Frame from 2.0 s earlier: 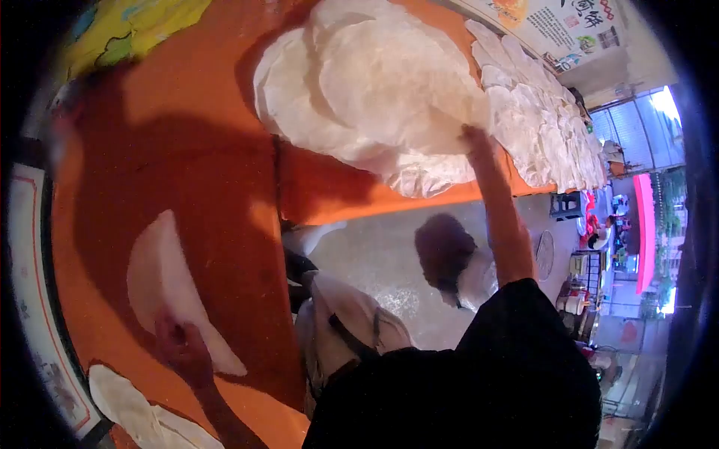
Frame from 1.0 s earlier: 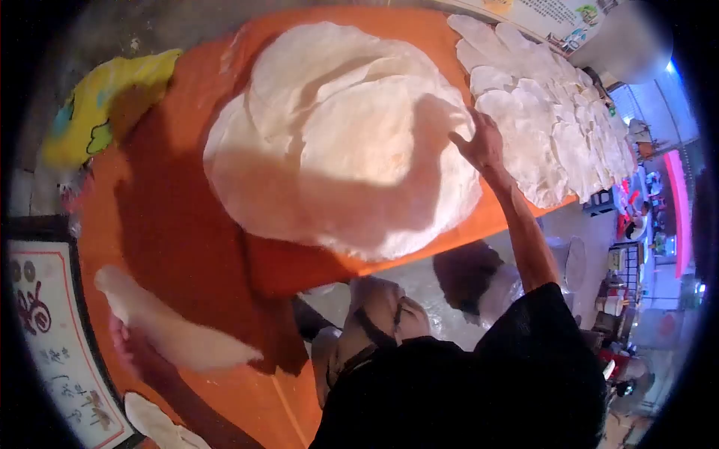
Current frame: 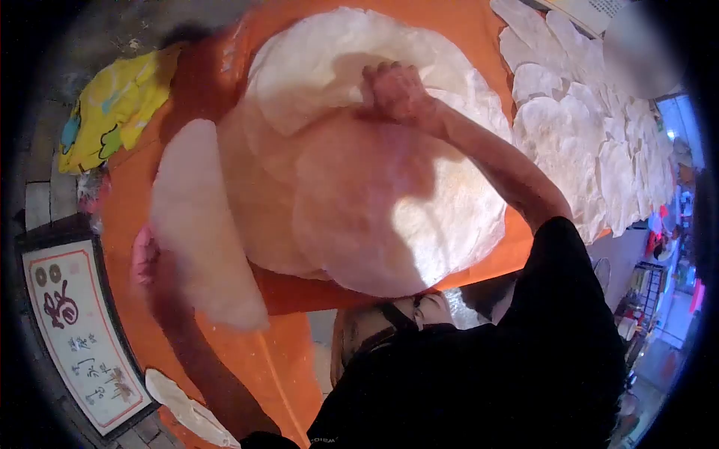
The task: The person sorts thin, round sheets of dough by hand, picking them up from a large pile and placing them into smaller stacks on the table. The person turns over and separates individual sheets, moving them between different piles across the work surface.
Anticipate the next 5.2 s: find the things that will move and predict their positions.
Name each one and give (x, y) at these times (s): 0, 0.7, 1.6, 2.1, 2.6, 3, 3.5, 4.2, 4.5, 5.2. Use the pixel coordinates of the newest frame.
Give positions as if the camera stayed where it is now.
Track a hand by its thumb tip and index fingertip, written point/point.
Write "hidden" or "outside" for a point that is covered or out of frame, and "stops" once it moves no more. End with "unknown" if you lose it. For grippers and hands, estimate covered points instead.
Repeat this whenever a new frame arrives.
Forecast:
thin round dough sheet: (202, 222) (215, 125) (279, 154) (279, 154) (279, 154) (279, 154) hidden hidden hidden hidden
thin round dough sheet: (376, 84) (394, 91) hidden hidden hidden hidden hidden hidden hidden hidden
thin round dough sheet: hidden hidden (222, 441) outside (217, 420) (206, 389) (185, 193) (233, 245) stops
thin round dough sheet: hidden hidden (194, 430) (195, 438) (195, 431) (191, 428) (206, 412) (178, 391) stops
left hand: (161, 250)/(154, 222) (213, 165)/(215, 135) (216, 400)/(208, 402) (221, 430)/(221, 431) (218, 410)/(207, 410) (208, 415)/(208, 416) (239, 400)/(236, 400) (200, 399)/(205, 398) (223, 380)/(212, 375) (225, 373)/(203, 361)
right hand: (365, 97)/(374, 80) (394, 156)/(386, 131) (290, 284)/(285, 276) (237, 377)/(231, 371) (230, 393)/(236, 389) (221, 344)/(223, 335) (309, 228)/(304, 214) (227, 375)/(233, 372) (235, 376)/(235, 373) (237, 377)/(239, 372)

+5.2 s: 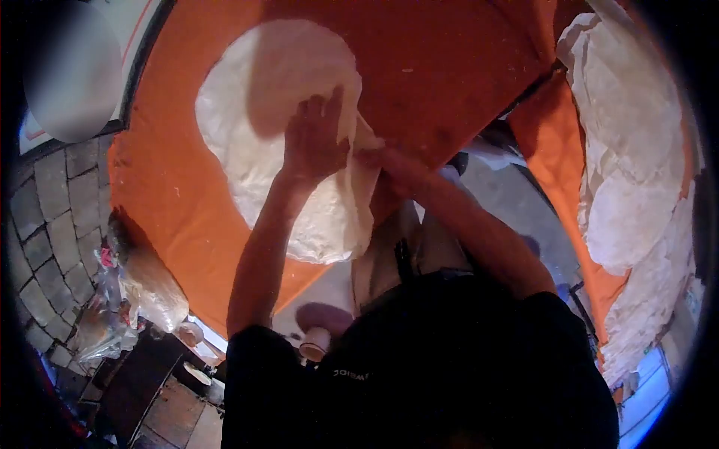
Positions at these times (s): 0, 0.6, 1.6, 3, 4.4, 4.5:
thin round dough sheet: (320, 191) (312, 191) (318, 166) (693, 182) hidden hidden
thin round dough sheet: hidden hidden hidden (638, 232) (640, 332) (648, 348)
left hand: (344, 135)/(340, 89) (325, 103)/(290, 81) (322, 189)/(295, 148) (677, 170)/(676, 177) (646, 307)/(645, 300) (661, 325)/(664, 318)
right hand: (359, 155)/(349, 148) (331, 164)/(327, 156) (323, 199)/(314, 184) (613, 294)/(606, 284) (639, 371)/(640, 367) (643, 384)/(643, 379)

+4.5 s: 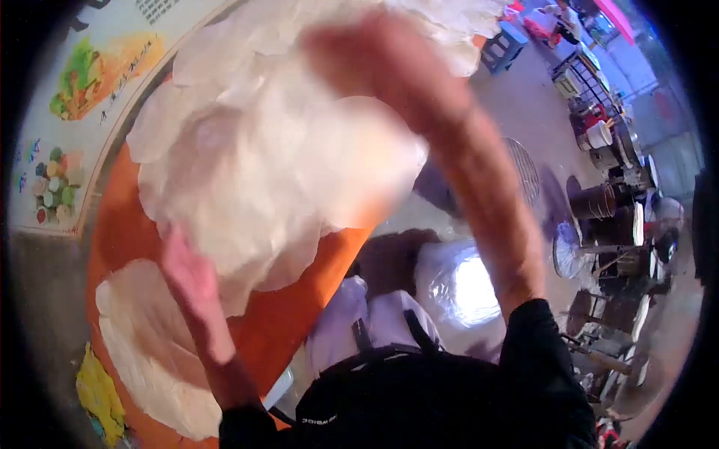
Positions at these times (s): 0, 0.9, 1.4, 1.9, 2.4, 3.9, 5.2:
thin round dough sheet: (247, 185) (238, 199) (220, 136) (323, 53) (427, 5) outside outside
thin round dough sheet: (354, 116) (355, 123) (439, 82) (548, 67) (568, 66) outside hidden
left hand: (182, 235)/(180, 214) (282, 224)/(273, 220) (184, 173)/(185, 178) (303, 15)/(298, 23) outside outside outside
right hand: (319, 69)/(320, 80) (411, 124)/(408, 127) (488, 71)/(484, 75) (582, 71)/(576, 72) (579, 57)/(574, 58) outside outside

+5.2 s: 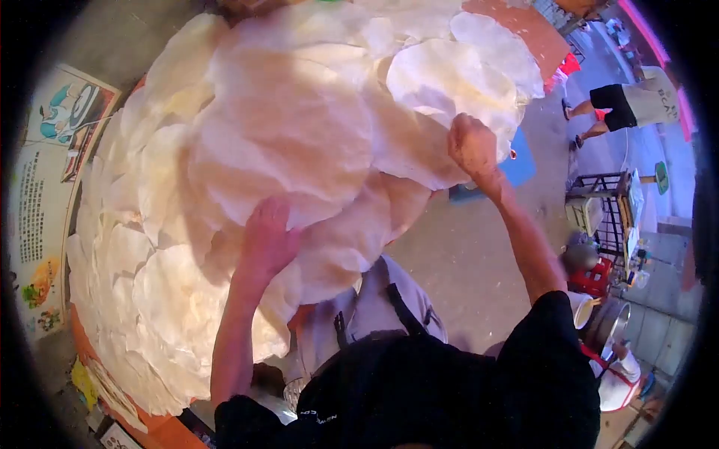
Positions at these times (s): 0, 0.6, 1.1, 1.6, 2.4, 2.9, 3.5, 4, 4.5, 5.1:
thin round dough sheet: (286, 140) (273, 208) hidden hidden hidden hidden hidden hidden hidden hidden
thin round dough sheet: (449, 90) (283, 149) (290, 166) (284, 156) hidden hidden hidden hidden hidden hidden
thin round dough sheet: hidden hidden (306, 50) (213, 21) (286, 147) hidden hidden hidden hidden hidden
thin round dough sheet: hidden hidden hidden hidden (330, 47) (308, 89) (284, 146) (285, 151) (286, 155) (301, 183)
thin round dough sheet: hidden hidden hidden hidden (263, 38) (263, 38) (282, 49) (274, 43) (264, 37) (263, 110)
left hand: (290, 226)/(286, 202) (203, 209)/(220, 197) (233, 227)/(228, 218) (234, 174)/(248, 167) (244, 210)/(238, 199) unknown
right hand: (452, 131)/(457, 129) (311, 158)/(316, 154) (357, 7)/(360, 14) outside (365, 43)/(372, 58) unknown

